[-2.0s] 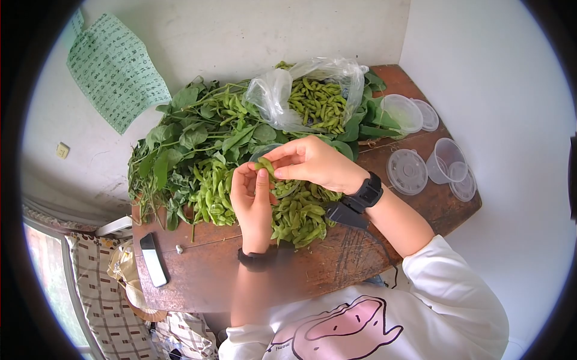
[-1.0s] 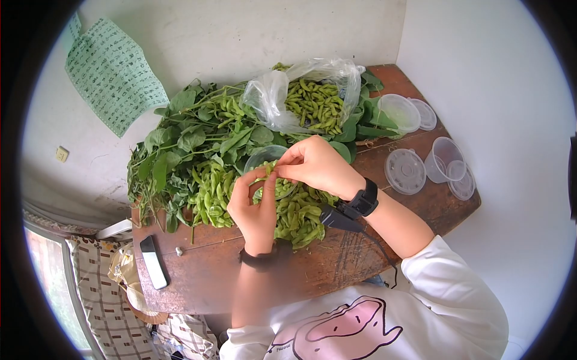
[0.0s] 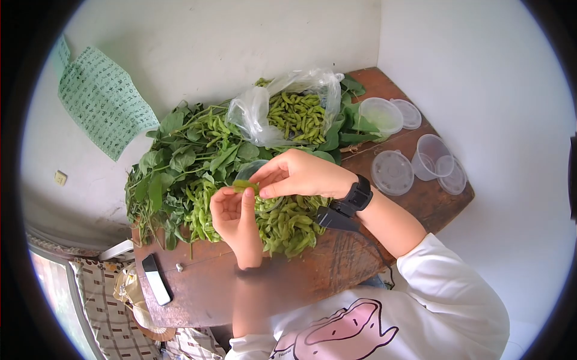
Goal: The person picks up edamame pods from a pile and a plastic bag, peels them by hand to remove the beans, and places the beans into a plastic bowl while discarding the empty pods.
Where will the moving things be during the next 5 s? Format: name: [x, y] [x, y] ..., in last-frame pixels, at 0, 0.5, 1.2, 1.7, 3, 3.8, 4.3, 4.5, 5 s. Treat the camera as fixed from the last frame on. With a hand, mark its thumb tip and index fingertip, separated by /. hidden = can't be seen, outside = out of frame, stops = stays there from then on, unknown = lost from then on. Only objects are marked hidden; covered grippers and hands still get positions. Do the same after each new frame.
green edamame pod: [246, 185] [315, 168] hidden hidden hidden hidden hidden hidden hidden
green edamame pod: hidden hidden hidden [311, 133] [313, 199] [312, 205] [306, 194] stops
left hand: [247, 191]/[234, 187] [234, 199]/[243, 183] [225, 198]/[234, 190] [235, 196]/[241, 188] [303, 206]/[316, 212] [304, 209]/[315, 218] [303, 203]/[304, 191] [298, 204]/[294, 190] [297, 205]/[292, 192]
right hand: [260, 193]/[256, 185] [321, 160]/[320, 152] [307, 120]/[308, 123] [317, 125]/[325, 124] [318, 203]/[310, 191] [315, 205]/[297, 182] [312, 199]/[306, 158] [309, 198]/[305, 159] [311, 195]/[304, 186]

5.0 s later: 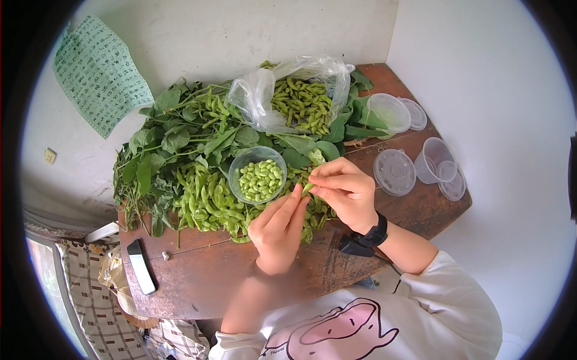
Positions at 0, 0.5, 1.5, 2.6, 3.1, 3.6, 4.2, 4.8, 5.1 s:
green edamame pod: [308, 187] [291, 181] [283, 181] [303, 195] [296, 200] [284, 189] [257, 185] [260, 175] [262, 169]
left hand: [299, 199]/[296, 185] [295, 197]/[286, 187] [280, 188]/[274, 177] [294, 195]/[301, 190] [289, 194]/[295, 201] [272, 183]/[281, 190] [247, 181]/[258, 184] [254, 185]/[256, 172] [257, 183]/[257, 175]
right hand: [316, 189]/[309, 179] [298, 182]/[298, 180] [290, 182]/[287, 172] [313, 195]/[318, 188] [306, 204]/[305, 195] [289, 193]/[290, 187] [265, 179]/[266, 174] [267, 166]/[268, 163] [263, 172]/[263, 163]

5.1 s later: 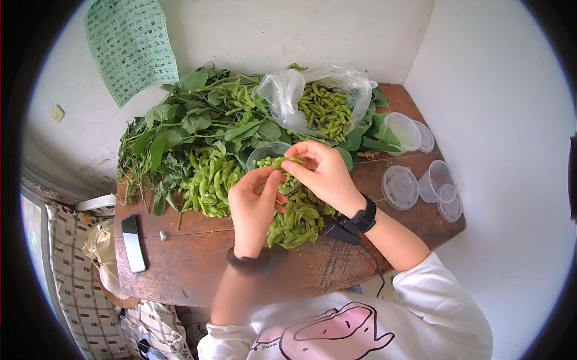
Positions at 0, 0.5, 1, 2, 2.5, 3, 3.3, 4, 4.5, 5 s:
green edamame pod: [286, 163] [282, 168] [284, 167] [282, 169] [345, 189] hidden hidden hidden hidden hidden
green edamame pod: hidden hidden hidden hidden hidden hidden hidden [327, 158] [320, 183] [322, 185]
left hand: [280, 175]/[279, 168] [275, 177]/[274, 177] [276, 176]/[273, 176] [279, 180]/[276, 185] [276, 176]/[275, 177] [272, 173]/[269, 169] [270, 173]/[267, 169] [290, 176]/[303, 177] [311, 189]/[320, 198] [319, 195]/[318, 192]
right hand: [287, 165]/[288, 157] [284, 174]/[284, 161] [288, 171]/[285, 158] [291, 172]/[283, 161] [352, 189]/[334, 186] [343, 150]/[344, 147] [344, 135]/[342, 135] [339, 150]/[328, 148] [326, 189]/[316, 185] [329, 192]/[324, 178]

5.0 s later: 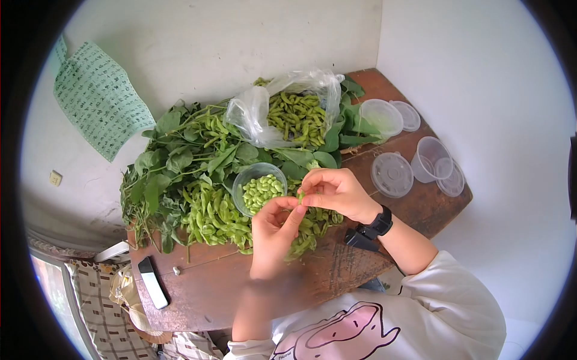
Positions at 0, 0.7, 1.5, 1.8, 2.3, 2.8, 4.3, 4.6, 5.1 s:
green edamame pod: [301, 196] [302, 195] [309, 212] [307, 212] [307, 210] [300, 204] [300, 201] [299, 198] [299, 196]
left hand: [300, 206]/[299, 203] [302, 206]/[299, 207] [304, 216]/[307, 214] [305, 218]/[307, 213] [306, 218]/[303, 202] [302, 211]/[298, 202] [296, 207]/[289, 202] [294, 206]/[287, 206] [293, 205]/[290, 189]
right hand: [308, 202]/[300, 189] [308, 200]/[298, 182] [313, 213]/[294, 191] [313, 216]/[292, 194] [312, 212]/[313, 186] [307, 211]/[296, 195] [306, 205]/[303, 191] stops

